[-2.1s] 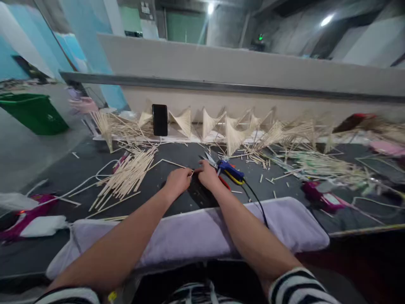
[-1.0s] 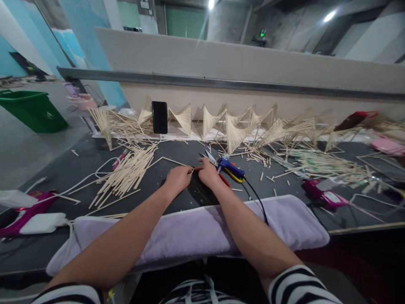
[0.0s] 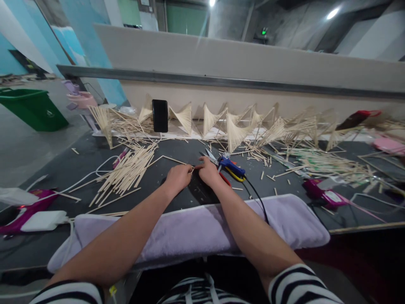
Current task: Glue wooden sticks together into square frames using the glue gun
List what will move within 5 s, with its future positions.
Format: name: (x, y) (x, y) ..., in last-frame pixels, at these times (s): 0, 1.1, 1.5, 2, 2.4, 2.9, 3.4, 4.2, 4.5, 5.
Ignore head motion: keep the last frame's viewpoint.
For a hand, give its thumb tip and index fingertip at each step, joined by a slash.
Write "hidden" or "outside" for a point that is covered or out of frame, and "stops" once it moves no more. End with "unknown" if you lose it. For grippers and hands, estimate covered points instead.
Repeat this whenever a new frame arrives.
left hand: (190, 173)/(192, 173) (190, 173)/(192, 173) (191, 173)/(192, 173) (191, 173)/(192, 173) (191, 173)/(192, 173) (190, 173)/(193, 172) (190, 173)/(193, 172) (160, 157)/(160, 157) (138, 167)/(139, 168) (145, 170)/(143, 170)
right hand: (201, 173)/(198, 159) (201, 173)/(197, 159) (201, 173)/(198, 159) (201, 173)/(198, 159) (204, 170)/(201, 155) (201, 172)/(198, 157) (200, 173)/(197, 157) (199, 165)/(194, 154) (174, 200)/(167, 195) (174, 200)/(171, 198)

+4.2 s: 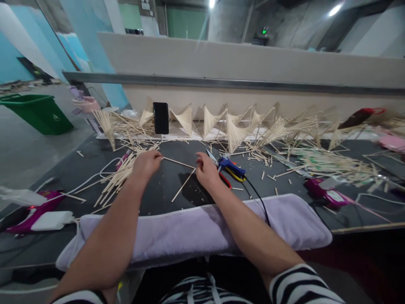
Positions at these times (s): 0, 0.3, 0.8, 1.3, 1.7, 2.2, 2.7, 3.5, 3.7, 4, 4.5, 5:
left hand: (161, 159)/(162, 159) (140, 169)/(141, 170) (147, 171)/(145, 171) (147, 170)/(146, 171) (147, 170)/(146, 171) (149, 171)/(148, 171) (149, 171)/(148, 172) (149, 172)/(151, 170) (164, 164)/(166, 163) (185, 167)/(189, 167) stops
right hand: (199, 166)/(195, 155) (175, 200)/(168, 196) (175, 201)/(172, 198) (175, 199)/(174, 195) (172, 203)/(173, 195) (174, 201)/(173, 195) (177, 189)/(176, 184) (199, 171)/(197, 170) stops

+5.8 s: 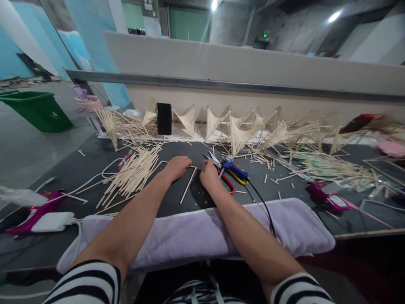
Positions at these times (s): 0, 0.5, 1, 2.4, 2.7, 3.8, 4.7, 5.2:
left hand: (188, 166)/(190, 167) (169, 156)/(169, 157) (152, 180)/(148, 180) (177, 161)/(180, 161) (177, 161)/(180, 161) (158, 167)/(153, 168) (163, 160)/(160, 160) (152, 165)/(151, 166)
right hand: (204, 169)/(204, 162) (196, 171)/(197, 172) (188, 182)/(191, 182) (189, 170)/(193, 163) (190, 169)/(193, 162) stops

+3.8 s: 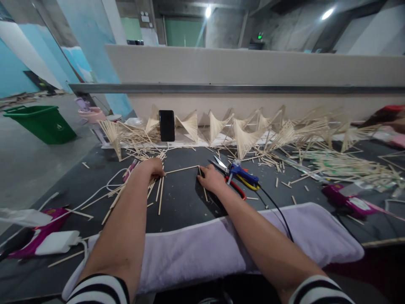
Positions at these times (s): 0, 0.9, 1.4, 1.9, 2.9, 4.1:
left hand: (164, 176)/(159, 177) (169, 168)/(166, 168) (158, 174)/(157, 175) (148, 183)/(148, 184) unknown
right hand: (199, 176)/(200, 169) (199, 175)/(202, 171) (200, 176)/(201, 171) (201, 177)/(201, 170) (202, 174)/(201, 164) (208, 173)/(204, 170)

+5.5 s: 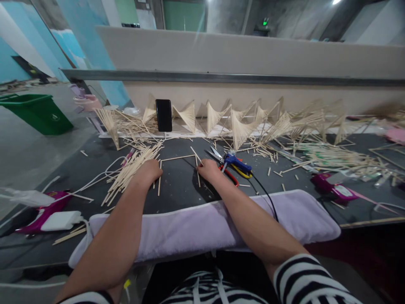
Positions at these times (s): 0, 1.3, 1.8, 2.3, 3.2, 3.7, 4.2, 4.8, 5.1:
single wooden stick: (199, 159) (180, 172) (179, 181) (180, 185) (179, 173) (176, 157) (167, 150) (169, 150) (171, 154)
blue glue gun: (237, 163) (237, 163) (237, 163) (237, 163) (233, 160) (237, 146) (205, 148) (210, 153) (212, 154)
left hand: (159, 171)/(158, 171) (173, 171)/(178, 173) (174, 184)/(175, 187) (175, 185)/(175, 188) (176, 174)/(176, 177) (176, 159)/(176, 162) (168, 153)/(167, 155) (168, 153)/(169, 155) (171, 156)/(172, 158)
right hand: (198, 168)/(199, 168) (187, 175)/(185, 175) (194, 171)/(191, 172) (198, 152)/(192, 145) (239, 168)/(237, 161) (239, 155)/(237, 151) (203, 154)/(206, 152) (202, 159)/(201, 163) (201, 159)/(203, 162)

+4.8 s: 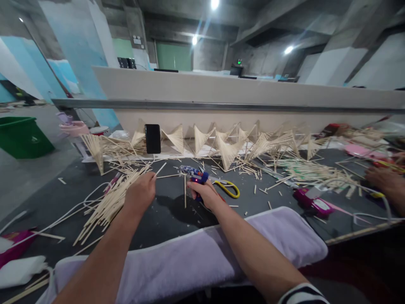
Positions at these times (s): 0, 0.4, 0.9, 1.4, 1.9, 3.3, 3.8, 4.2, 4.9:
single wooden stick: (156, 175) (159, 179) (160, 180) (160, 180) (162, 181) (161, 180) (162, 181) stops
left hand: (155, 178)/(156, 180) (158, 181)/(159, 183) (159, 182)/(161, 184) (160, 183)/(161, 184) (163, 184)/(164, 186) (161, 182)/(162, 183) (165, 183)/(163, 186) (166, 185)/(165, 190) (166, 182)/(167, 187)

